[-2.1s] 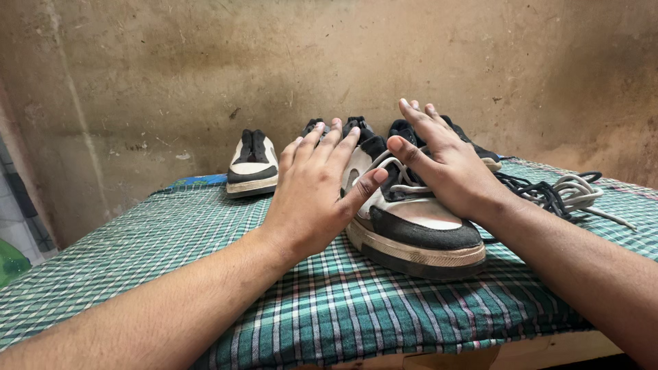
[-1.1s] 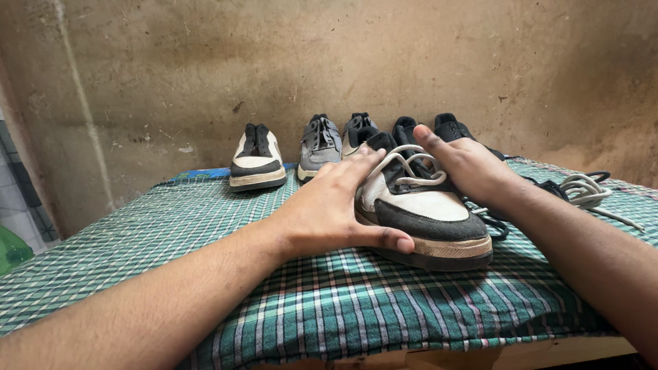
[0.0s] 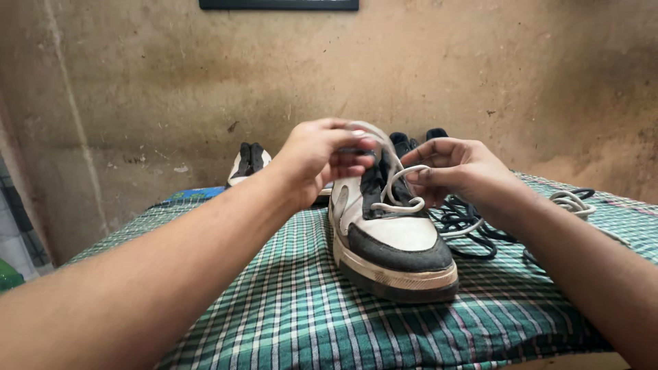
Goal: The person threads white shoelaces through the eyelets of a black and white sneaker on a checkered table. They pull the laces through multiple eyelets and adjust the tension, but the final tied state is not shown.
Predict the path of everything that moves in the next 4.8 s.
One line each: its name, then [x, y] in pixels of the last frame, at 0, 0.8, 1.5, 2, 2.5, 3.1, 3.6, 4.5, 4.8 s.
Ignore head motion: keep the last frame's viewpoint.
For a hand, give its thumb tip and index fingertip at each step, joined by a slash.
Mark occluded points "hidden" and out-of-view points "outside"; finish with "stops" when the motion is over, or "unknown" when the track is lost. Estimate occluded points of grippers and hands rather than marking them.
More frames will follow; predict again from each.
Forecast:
white shoelace: [396, 175] [387, 169] [397, 168] [392, 164] [386, 164] [381, 163] [379, 170] stops
left hand: [356, 134]/[364, 130] [375, 169]/[362, 147] [410, 192]/[382, 177] [391, 181]/[377, 173] [387, 171]/[384, 174] [381, 163]/[375, 171] [377, 158]/[378, 163] [350, 151]/[365, 161] [353, 141]/[367, 144]
right hand: [413, 176]/[406, 166] [388, 142]/[381, 142] [396, 137]/[385, 137] [425, 113]/[398, 113] [401, 125]/[406, 132] [387, 149]/[375, 132] [388, 167]/[390, 166] [378, 180]/[385, 171] [379, 173]/[383, 166]

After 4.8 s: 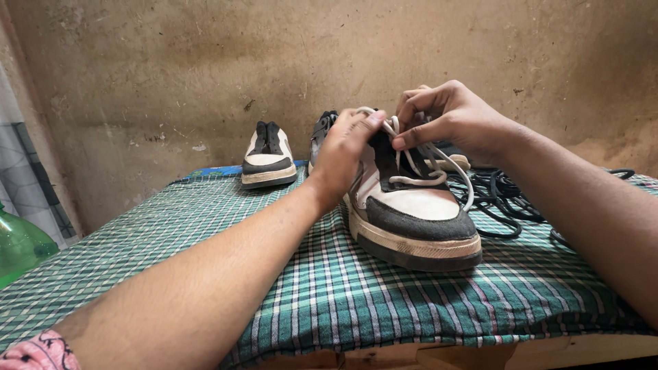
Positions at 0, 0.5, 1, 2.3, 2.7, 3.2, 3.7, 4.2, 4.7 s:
white shoelace: [401, 145] [395, 140] [393, 114] [362, 167] [367, 173] stops
left hand: [373, 114]/[387, 118] [385, 134]/[377, 123] [376, 124]/[370, 139] [319, 96]/[327, 110] [386, 126]/[382, 128] [376, 126]/[374, 127] [376, 123]/[371, 124] [380, 127]/[376, 128] [382, 130]/[376, 132]
right hand: [399, 148]/[403, 140] [412, 131]/[405, 104] [418, 116]/[410, 103] [429, 113]/[410, 108] [409, 121]/[396, 107] [418, 118]/[406, 113] [414, 100]/[400, 105] [417, 108]/[408, 101] [420, 109]/[412, 104]

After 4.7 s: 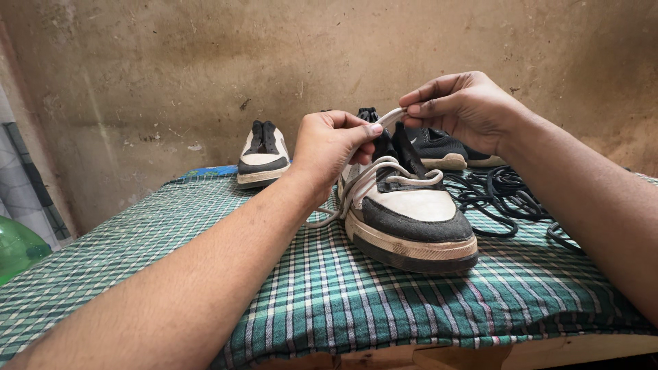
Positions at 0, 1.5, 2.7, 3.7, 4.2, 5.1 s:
white shoelace: [365, 171] [365, 171] [403, 123] [408, 142] [401, 139] [412, 135]
left hand: [379, 128]/[373, 131] [376, 120]/[379, 127] [376, 117]/[372, 121] [389, 124]/[386, 113] [390, 121]/[383, 95] [417, 146]/[412, 147]
right hand: [418, 106]/[409, 101] [405, 116]/[396, 107] [426, 112]/[421, 102] [405, 118]/[398, 112] [411, 116]/[400, 105] [412, 95]/[408, 95]

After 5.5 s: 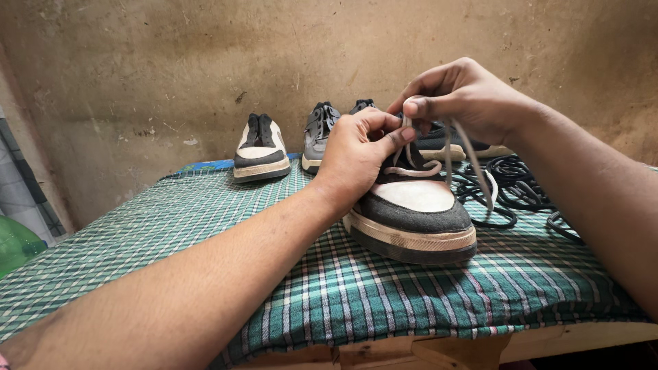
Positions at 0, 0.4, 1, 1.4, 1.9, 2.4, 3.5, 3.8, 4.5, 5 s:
black and white sneaker: [406, 189] [407, 191] [411, 193] [407, 189] [404, 191] [403, 189] [404, 168] [402, 181] [404, 189] [405, 189]
white shoelace: [409, 139] [411, 139] [410, 139] [411, 132] [408, 134] [402, 128] [398, 117] [394, 127] [397, 135] [398, 132]
left hand: [412, 134]/[409, 134] [409, 133]/[401, 137] [447, 185]/[381, 110] [428, 197]/[373, 100] [397, 211]/[364, 139] [395, 217]/[366, 142] [388, 156]/[369, 116] [374, 137]/[375, 134] [371, 146]/[371, 141] [391, 158]/[380, 113]
right hand: [410, 109]/[400, 109] [410, 129]/[399, 118] [408, 117]/[405, 111] [406, 105]/[409, 101] [402, 108]/[407, 103] [399, 91]/[407, 89] [397, 85]/[404, 85] [389, 96]/[399, 93] [387, 106]/[390, 101] [399, 102]/[394, 95]

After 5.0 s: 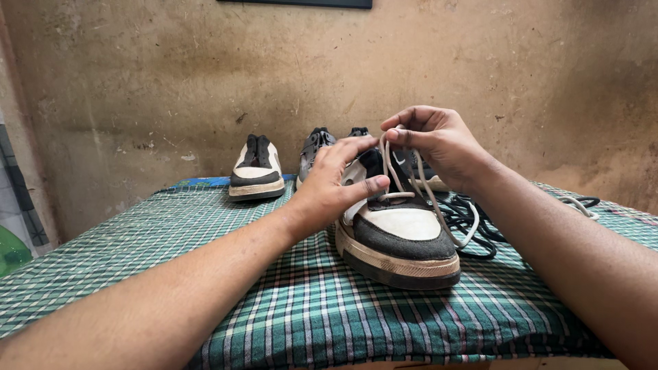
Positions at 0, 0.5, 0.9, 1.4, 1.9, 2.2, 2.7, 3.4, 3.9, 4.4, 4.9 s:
white shoelace: [391, 160] [394, 160] [393, 158] [393, 155] [401, 163] [396, 164] [392, 176] [390, 167] [399, 175] [400, 161] [392, 149]
left hand: [383, 184]/[374, 142] [412, 208]/[373, 140] [420, 231]/[363, 138] [418, 229]/[368, 137] [379, 165]/[378, 138] [380, 169]/[378, 152] [383, 179]/[373, 165] [385, 185]/[378, 179] [390, 179]/[386, 180] [372, 143]/[363, 156] [366, 121]/[359, 130]
right hand: [392, 134]/[388, 126] [395, 129]/[396, 130] [388, 126]/[393, 124] [386, 120]/[389, 117] [410, 132]/[406, 130] [397, 137]/[393, 130] [380, 149]/[381, 141] [386, 136]/[390, 131] [392, 141]/[392, 138] [416, 116]/[417, 105] [425, 115]/[422, 99]

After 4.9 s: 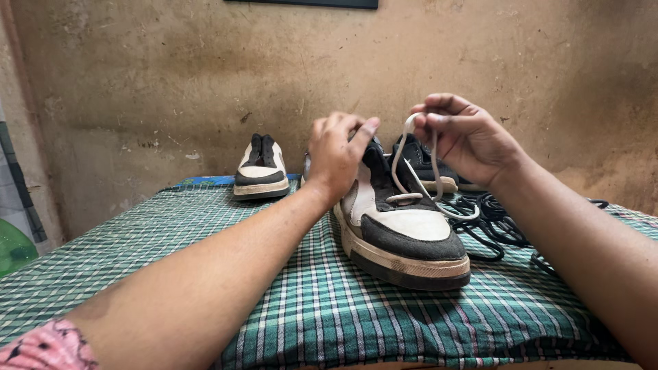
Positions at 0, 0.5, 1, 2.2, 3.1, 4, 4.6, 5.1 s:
white shoelace: [401, 149] [387, 139] [405, 104] [390, 108] [418, 167] [408, 186] [418, 169] [416, 169]
left hand: [375, 122]/[368, 130] [386, 119]/[378, 127] [371, 119]/[370, 116] [357, 99]/[362, 103] [408, 166]/[406, 168] [392, 193]/[408, 162] [386, 190]/[410, 139] [404, 201]/[387, 183]
right hand: [434, 116]/[431, 101] [428, 134]/[417, 120] [464, 113]/[458, 118] [441, 120]/[428, 120] [452, 114]/[442, 110] [424, 140]/[421, 138] [499, 119]/[495, 123] [426, 132]/[419, 127]

